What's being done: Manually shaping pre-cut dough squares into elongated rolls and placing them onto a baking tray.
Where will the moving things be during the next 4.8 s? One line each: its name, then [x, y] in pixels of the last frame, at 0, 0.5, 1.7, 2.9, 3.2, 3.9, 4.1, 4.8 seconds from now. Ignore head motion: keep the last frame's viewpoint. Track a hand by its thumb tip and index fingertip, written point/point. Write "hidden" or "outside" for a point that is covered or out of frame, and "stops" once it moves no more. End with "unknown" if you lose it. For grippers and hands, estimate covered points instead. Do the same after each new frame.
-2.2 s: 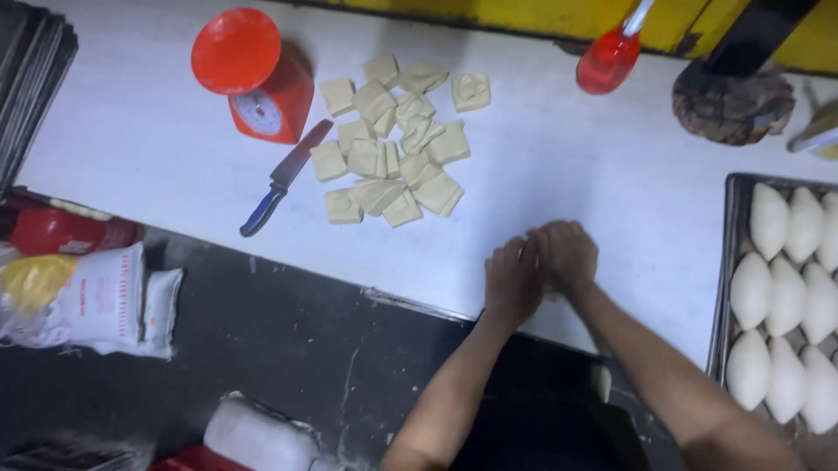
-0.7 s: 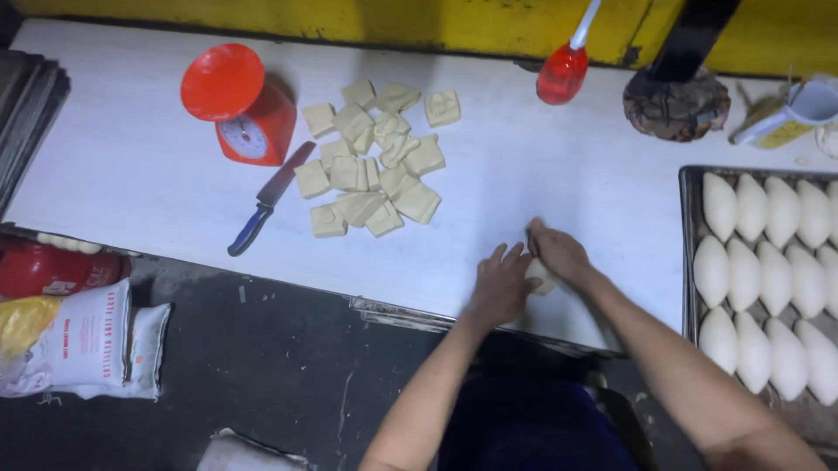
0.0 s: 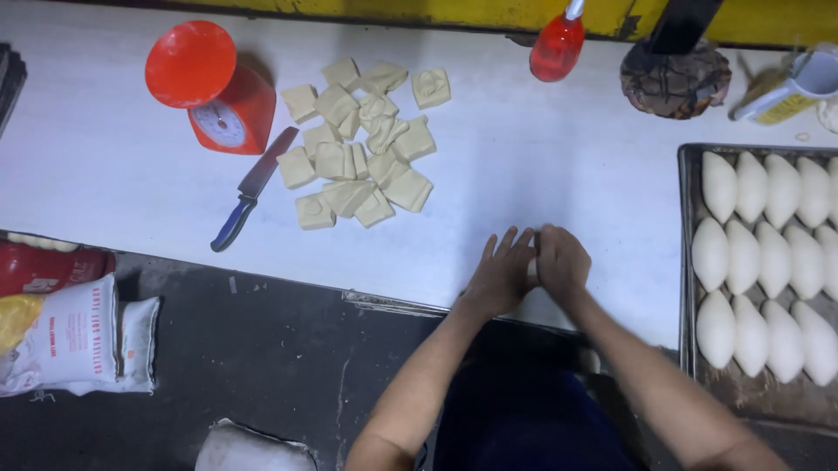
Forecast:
pale dough piece: [534, 268] [535, 268] hidden [832, 378] outside hidden hidden hidden
pale dough piece: [337, 105] [337, 105] [337, 105] [337, 105] [337, 105] [337, 105] [337, 105] [297, 95]
left hand: [544, 279]/[535, 248] [548, 278]/[535, 251] [570, 297]/[556, 266] [612, 291]/[620, 284] outside [554, 247]/[551, 225] [404, 179]/[397, 162] [267, 85]/[290, 96]
right hand: [547, 226]/[542, 252] [545, 223]/[540, 252] [565, 276]/[561, 242] [752, 382]/[754, 331] outside [561, 274]/[563, 254] [488, 245]/[501, 219] [479, 242]/[493, 217]

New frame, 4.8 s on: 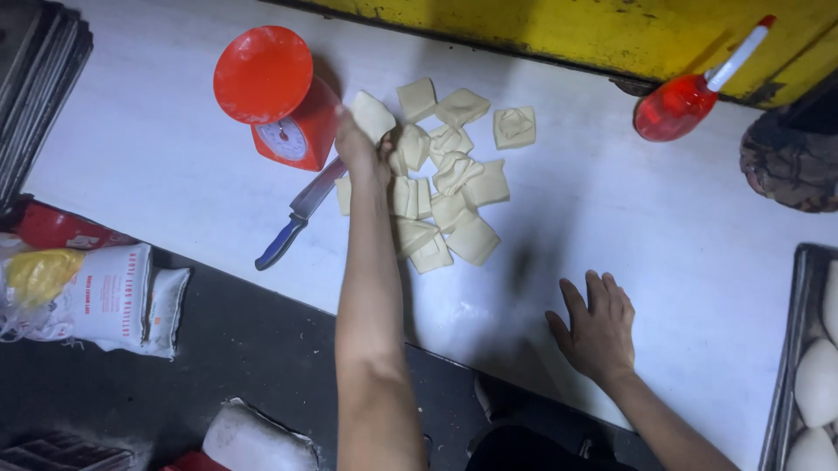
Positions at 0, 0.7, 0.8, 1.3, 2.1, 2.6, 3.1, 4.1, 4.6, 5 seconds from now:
pale dough piece: [371, 116] [582, 373] [585, 368] [628, 378] [609, 355] [602, 335] [609, 346] [604, 351] stops
left hand: [342, 105]/[362, 115] [530, 328]/[566, 344] [530, 321]/[569, 340] [608, 358]/[602, 365] [619, 401]/[599, 346] [595, 318]/[585, 299] [602, 316]/[601, 316] [586, 344]/[581, 327] [594, 342]/[586, 316] [598, 354]/[599, 331]
right hand: [548, 312]/[566, 283] [579, 378]/[583, 336] [601, 372]/[606, 340] [624, 397]/[627, 379] [618, 368]/[605, 344] [602, 318]/[603, 299] [621, 293]/[611, 307] [589, 288]/[593, 302] [599, 289]/[605, 299] [616, 291]/[597, 326]

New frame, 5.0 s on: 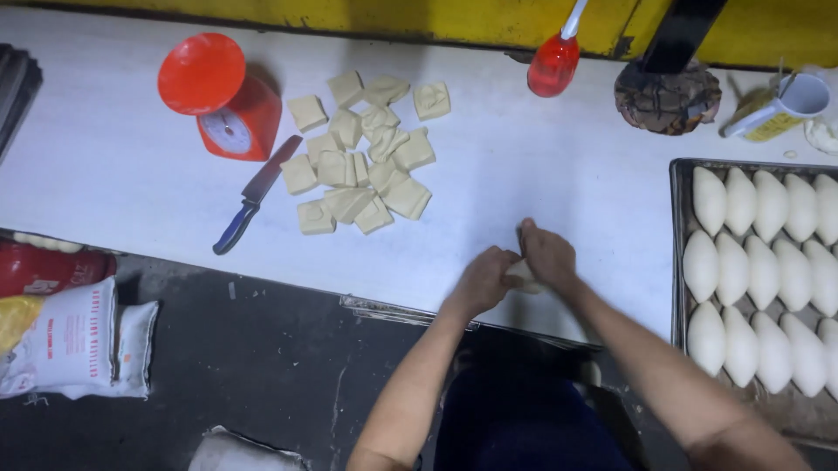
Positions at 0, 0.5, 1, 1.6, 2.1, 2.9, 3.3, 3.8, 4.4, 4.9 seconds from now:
pale dough piece: [525, 275] [528, 276] [528, 272] [530, 275] [530, 279] hidden hidden [526, 288] outside outside
left hand: [520, 277]/[521, 259] [533, 281]/[521, 250] [535, 279]/[527, 240] [540, 286]/[528, 250] [539, 286]/[527, 251] [563, 297]/[555, 269] [552, 247]/[543, 253] [473, 250]/[472, 240] [510, 260]/[506, 249] [506, 267]/[502, 252]
right hand: [522, 216]/[519, 256] [522, 221]/[520, 256] [527, 228]/[530, 251] [533, 233]/[532, 257] [535, 240]/[535, 260] [565, 288]/[556, 248] [578, 237]/[547, 236] [543, 297]/[514, 274] outside outside

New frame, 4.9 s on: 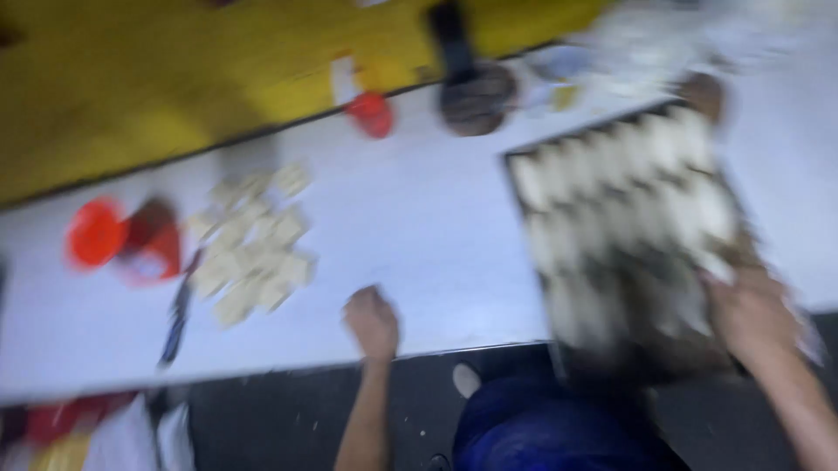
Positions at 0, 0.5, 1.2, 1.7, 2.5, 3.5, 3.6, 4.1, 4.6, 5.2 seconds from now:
pale dough piece: [202, 224] [202, 224] [212, 218] [281, 331] [371, 311] [407, 296] [403, 288] [413, 293] [409, 287] [403, 301]
left hand: [380, 302]/[374, 290] [289, 299]/[279, 292] [207, 214]/[193, 215] [274, 347]/[261, 321] [337, 301]/[370, 311] [415, 338]/[394, 302] [411, 327]/[391, 292] [386, 289]/[384, 275] [387, 270]/[387, 259] [390, 298]/[382, 280]
right hand: [707, 275]/[733, 280] [340, 298]/[348, 272] [328, 294]/[337, 269] [341, 273]/[321, 299] [351, 331]/[356, 306] [422, 297]/[415, 289] [424, 304]/[408, 283] [424, 274]/[419, 265] [408, 277]/[409, 259] [376, 262]/[399, 265]

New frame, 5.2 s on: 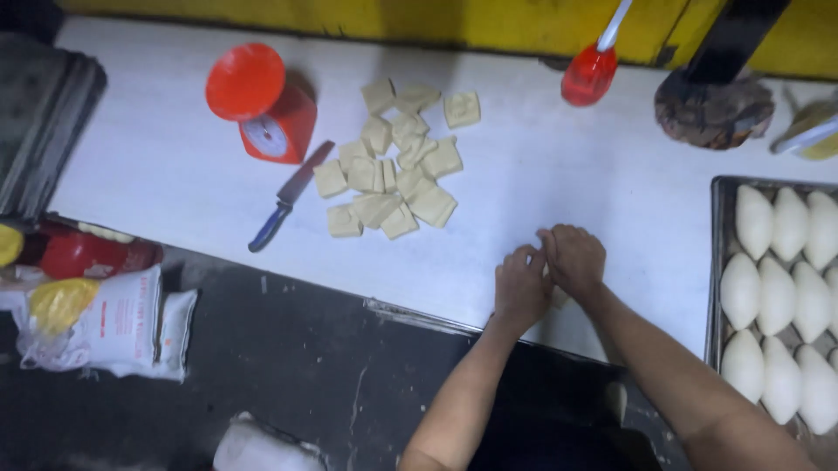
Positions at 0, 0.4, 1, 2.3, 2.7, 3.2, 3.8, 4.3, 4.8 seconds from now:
pale dough piece: [554, 285] [551, 291] hidden hidden hidden hidden hidden [593, 332] hidden
left hand: [551, 278]/[545, 255] [547, 281]/[544, 265] [560, 294]/[548, 267] [566, 293]/[561, 257] [568, 301]/[564, 268] [571, 302]/[568, 265] [568, 306]/[564, 272] [588, 328]/[581, 292] [593, 271]/[585, 270]
right hand: [542, 233]/[558, 246] [543, 237]/[553, 258] [553, 241]/[559, 257] [556, 256]/[566, 263] [562, 270]/[571, 282] [569, 257]/[568, 274] [563, 267]/[570, 275] [617, 312]/[603, 276] [619, 258]/[586, 246]

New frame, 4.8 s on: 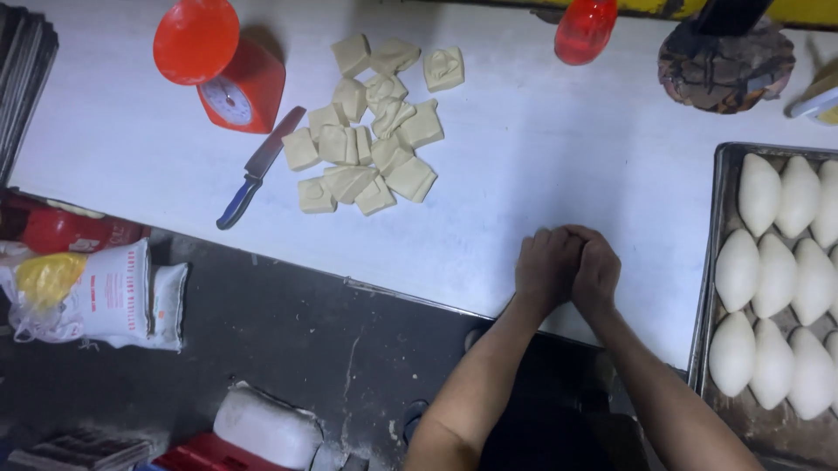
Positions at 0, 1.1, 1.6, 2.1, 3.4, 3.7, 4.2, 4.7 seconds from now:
pale dough square with dimple: [317, 195] [317, 195] [317, 195] [317, 195] [341, 262] [456, 319] [518, 305] [523, 285]
left hand: [578, 252]/[569, 251] [516, 263]/[515, 248] [530, 266]/[529, 251] [508, 261]/[506, 250] [315, 262]/[329, 247] [458, 325]/[444, 280] [504, 295]/[501, 270] [511, 274]/[493, 259]
right hand: [602, 242]/[569, 227] outside outside [773, 295]/[781, 274] [463, 219]/[475, 193] [461, 312]/[448, 272] [516, 302]/[519, 278] [533, 268]/[543, 250]

